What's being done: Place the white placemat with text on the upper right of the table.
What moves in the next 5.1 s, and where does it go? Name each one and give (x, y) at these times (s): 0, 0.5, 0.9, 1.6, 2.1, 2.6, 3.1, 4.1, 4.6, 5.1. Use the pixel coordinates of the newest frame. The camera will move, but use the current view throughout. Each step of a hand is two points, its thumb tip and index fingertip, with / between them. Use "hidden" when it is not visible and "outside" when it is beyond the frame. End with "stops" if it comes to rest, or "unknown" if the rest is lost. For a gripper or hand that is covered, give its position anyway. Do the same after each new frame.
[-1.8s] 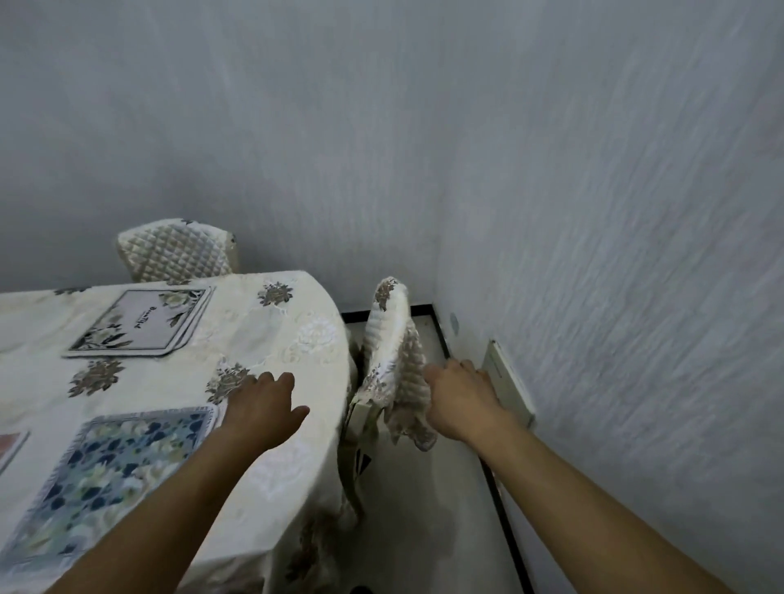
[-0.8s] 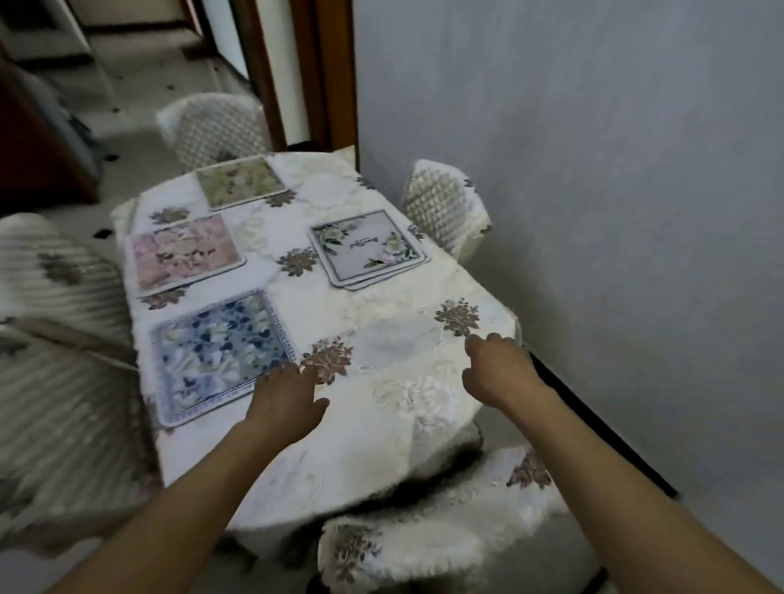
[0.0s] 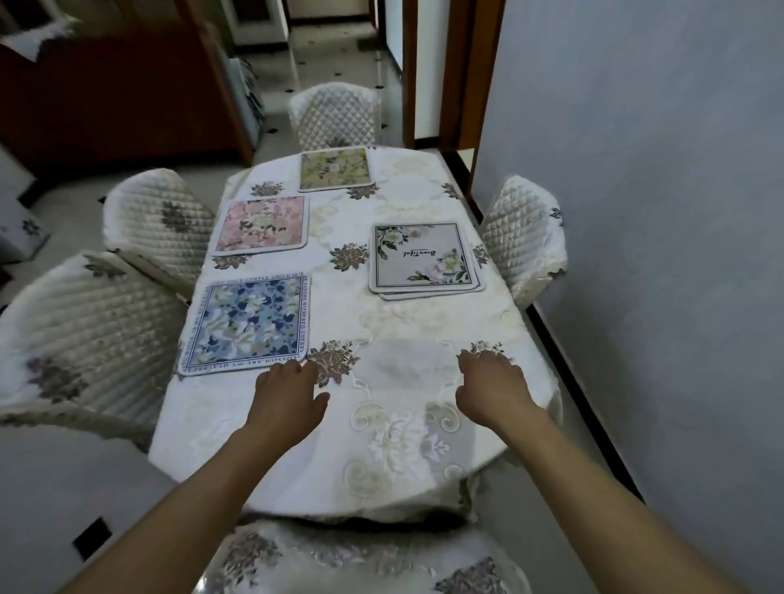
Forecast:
white placemat with script text and corner flowers: (423, 256) (423, 256) (423, 256) (423, 256) (423, 256) (417, 263) (419, 257) (449, 258) (451, 317) (422, 367)
left hand: (326, 392)/(313, 378) (384, 411)/(365, 395) (455, 386)/(435, 376) (484, 350)/(463, 351) (461, 294)/(445, 298) (484, 279)/(487, 285) (471, 271)/(476, 273) (454, 292)/(465, 291) (406, 327)/(396, 326) (337, 364)/(340, 368)
right hand: (474, 387)/(469, 371) (510, 396)/(496, 375) (570, 355)/(564, 346) (529, 251)/(515, 246) (444, 227)/(431, 225) (401, 237)/(384, 238) (398, 236)/(378, 236) (428, 212)/(437, 212) (498, 275)/(507, 266) (494, 327)/(509, 319)

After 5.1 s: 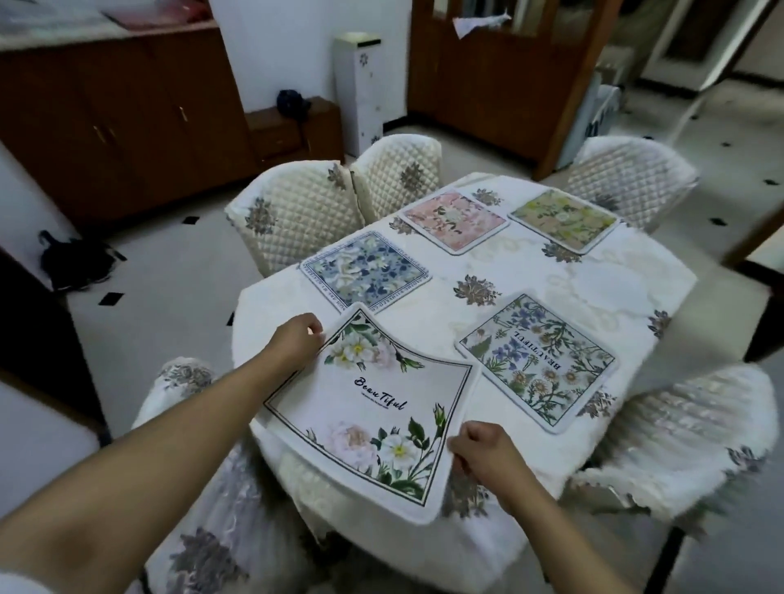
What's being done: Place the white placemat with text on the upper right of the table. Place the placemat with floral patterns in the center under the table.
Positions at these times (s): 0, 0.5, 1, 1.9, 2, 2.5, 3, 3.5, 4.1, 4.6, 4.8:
white placemat with script text and corner flowers: (372, 405) (322, 413) (320, 400) (324, 408) stops
left hand: (320, 334)/(318, 337) (288, 346)/(287, 341) (292, 338)/(290, 334) (289, 352)/(290, 344) (288, 350)/(292, 342) (275, 371)/(295, 365) (296, 392)/(310, 372) (338, 454)/(351, 414) (477, 477)/(465, 439) (528, 438)/(509, 411) (543, 404)/(526, 378)
right hand: (451, 447)/(468, 456) (371, 468)/(371, 482) (350, 455)/(348, 465) (343, 466)/(334, 476) (339, 469)/(336, 477) (310, 468)/(322, 467) (354, 471)/(369, 473) (442, 528)/(452, 508) (660, 571)/(663, 551) (717, 441)/(711, 430) (713, 390)/(709, 384)

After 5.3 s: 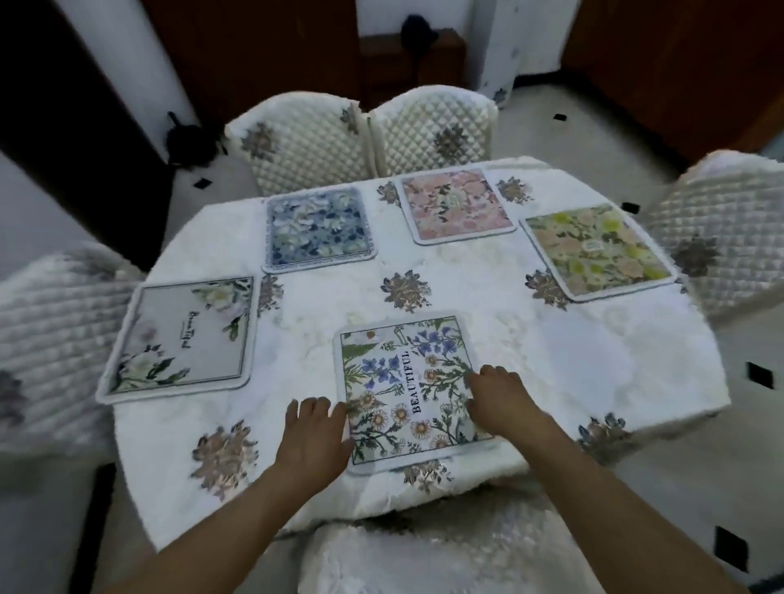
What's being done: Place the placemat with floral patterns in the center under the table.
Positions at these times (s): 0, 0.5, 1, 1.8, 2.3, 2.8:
wildflower placemat with BEAUTIFUL in capitals: (410, 389) (412, 390) (421, 401) (421, 395) (401, 390) (408, 397)
left hand: (351, 437)/(343, 409) (402, 510)/(392, 488) (417, 479)/(393, 463) (348, 418)/(348, 415) (328, 414)/(335, 416) (347, 445)/(340, 427)
right hand: (472, 399)/(469, 383) (432, 345)/(436, 328) (438, 329)/(447, 331) (496, 380)/(506, 388) (477, 386)/(486, 398) (484, 407)/(489, 392)

